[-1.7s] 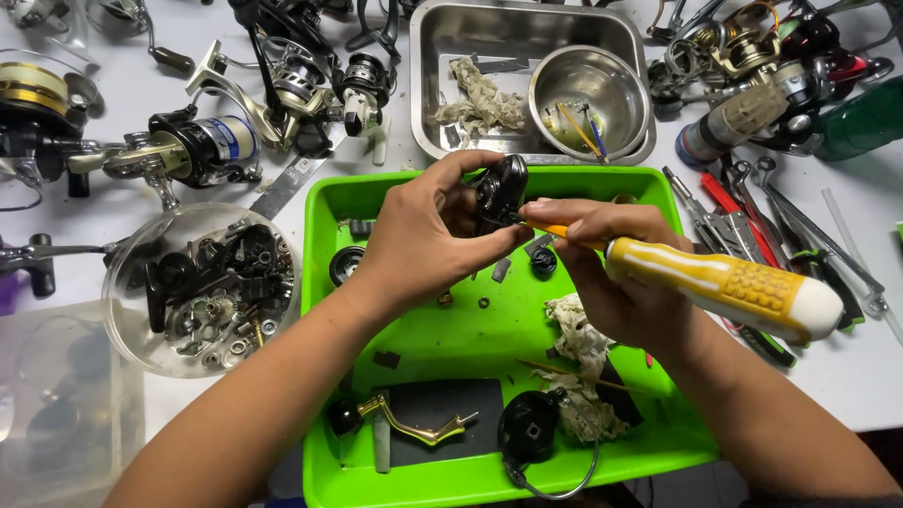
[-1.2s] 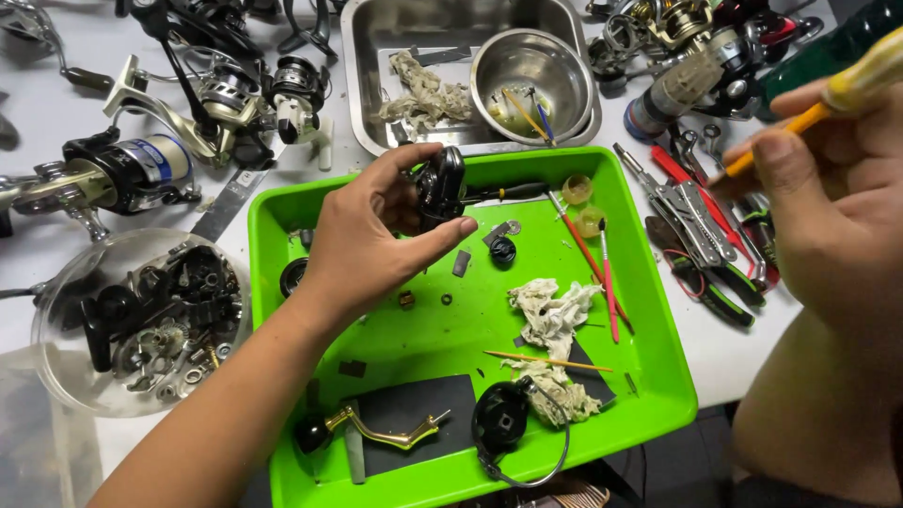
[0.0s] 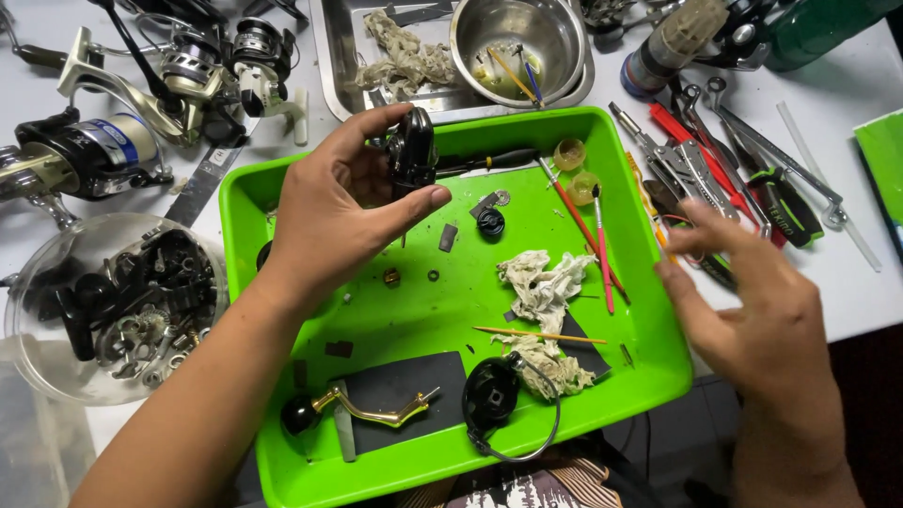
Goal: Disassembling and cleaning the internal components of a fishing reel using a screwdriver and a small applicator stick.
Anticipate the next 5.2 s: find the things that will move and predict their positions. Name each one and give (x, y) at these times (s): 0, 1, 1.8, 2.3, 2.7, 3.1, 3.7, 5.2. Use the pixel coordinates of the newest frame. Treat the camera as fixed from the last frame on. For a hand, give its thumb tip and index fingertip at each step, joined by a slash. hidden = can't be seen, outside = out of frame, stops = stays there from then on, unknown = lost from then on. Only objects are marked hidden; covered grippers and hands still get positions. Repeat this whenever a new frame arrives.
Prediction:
thin yellow applicator brush: (511, 76) (511, 76) outside (555, 90) (505, 149) (482, 178) (469, 199) (503, 159)
right hand: (668, 268)/(694, 203) (588, 209)/(579, 194) outside/(523, 26) (518, 113)/(507, 79) (477, 173)/(467, 146) (452, 182)/(449, 171) (456, 197)/(435, 201) (478, 162)/(466, 157)

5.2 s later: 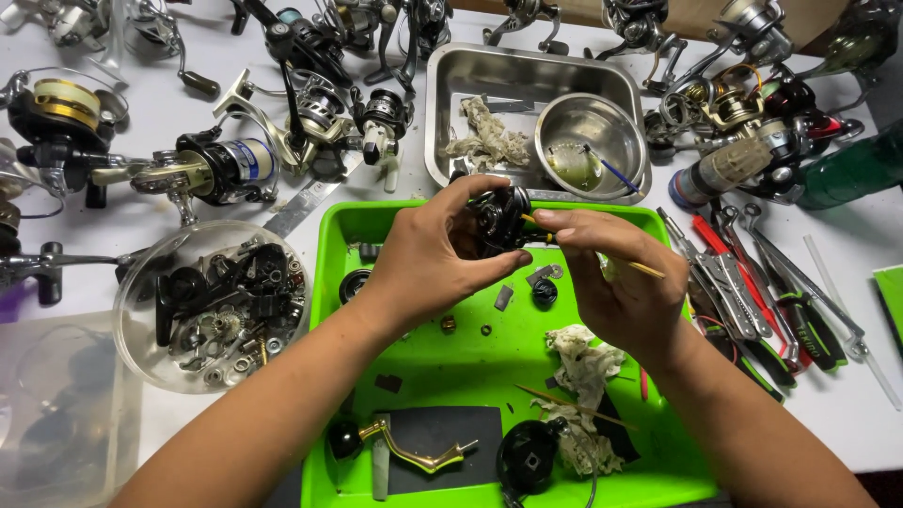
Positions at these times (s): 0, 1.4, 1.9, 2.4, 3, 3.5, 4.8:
black fishing reel body: (501, 219) (518, 239) (517, 239) (514, 237) (527, 249) (529, 248) (520, 239)
thin yellow applicator brush: (593, 246) (654, 255) (644, 264) (634, 260) (637, 250) (631, 228) (628, 209)
left hand: (527, 263)/(511, 189) (519, 269)/(527, 197) (518, 273)/(526, 199) (504, 267)/(522, 196) (500, 273)/(533, 212) (497, 270)/(536, 206) (511, 265)/(528, 194)
right hand: (567, 243)/(560, 237) (627, 253)/(625, 249) (612, 264)/(608, 253) (607, 263)/(597, 250) (607, 252)/(610, 240) (598, 239)/(611, 227) (608, 218)/(612, 206)

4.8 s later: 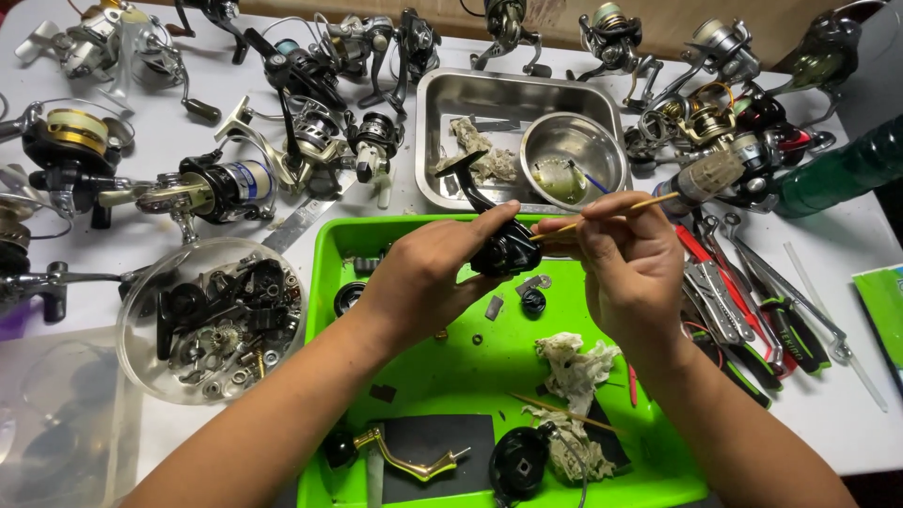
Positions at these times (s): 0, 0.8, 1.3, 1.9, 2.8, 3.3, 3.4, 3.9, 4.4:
black fishing reel body: (505, 248) (507, 248) (494, 232) (492, 229) (484, 231) (495, 262) (497, 260) (512, 238) (510, 233)
thin yellow applicator brush: (602, 217) (586, 221) (607, 232) (576, 227) (562, 352) (531, 385) stops
left hand: (499, 274)/(511, 206) (489, 271)/(510, 205) (503, 269)/(500, 187) (498, 266)/(494, 187) (502, 272)/(489, 191) (488, 295)/(499, 216) (491, 284)/(503, 213) (508, 274)/(507, 196) (510, 269)/(502, 202)
right hand: (585, 226)/(588, 215) (553, 226)/(558, 218) (586, 233)/(596, 228) (560, 233)/(570, 228) (565, 382)/(553, 361) (508, 254)/(502, 203) (516, 248)/(509, 197) (537, 230)/(521, 201) (541, 225)/(521, 195)

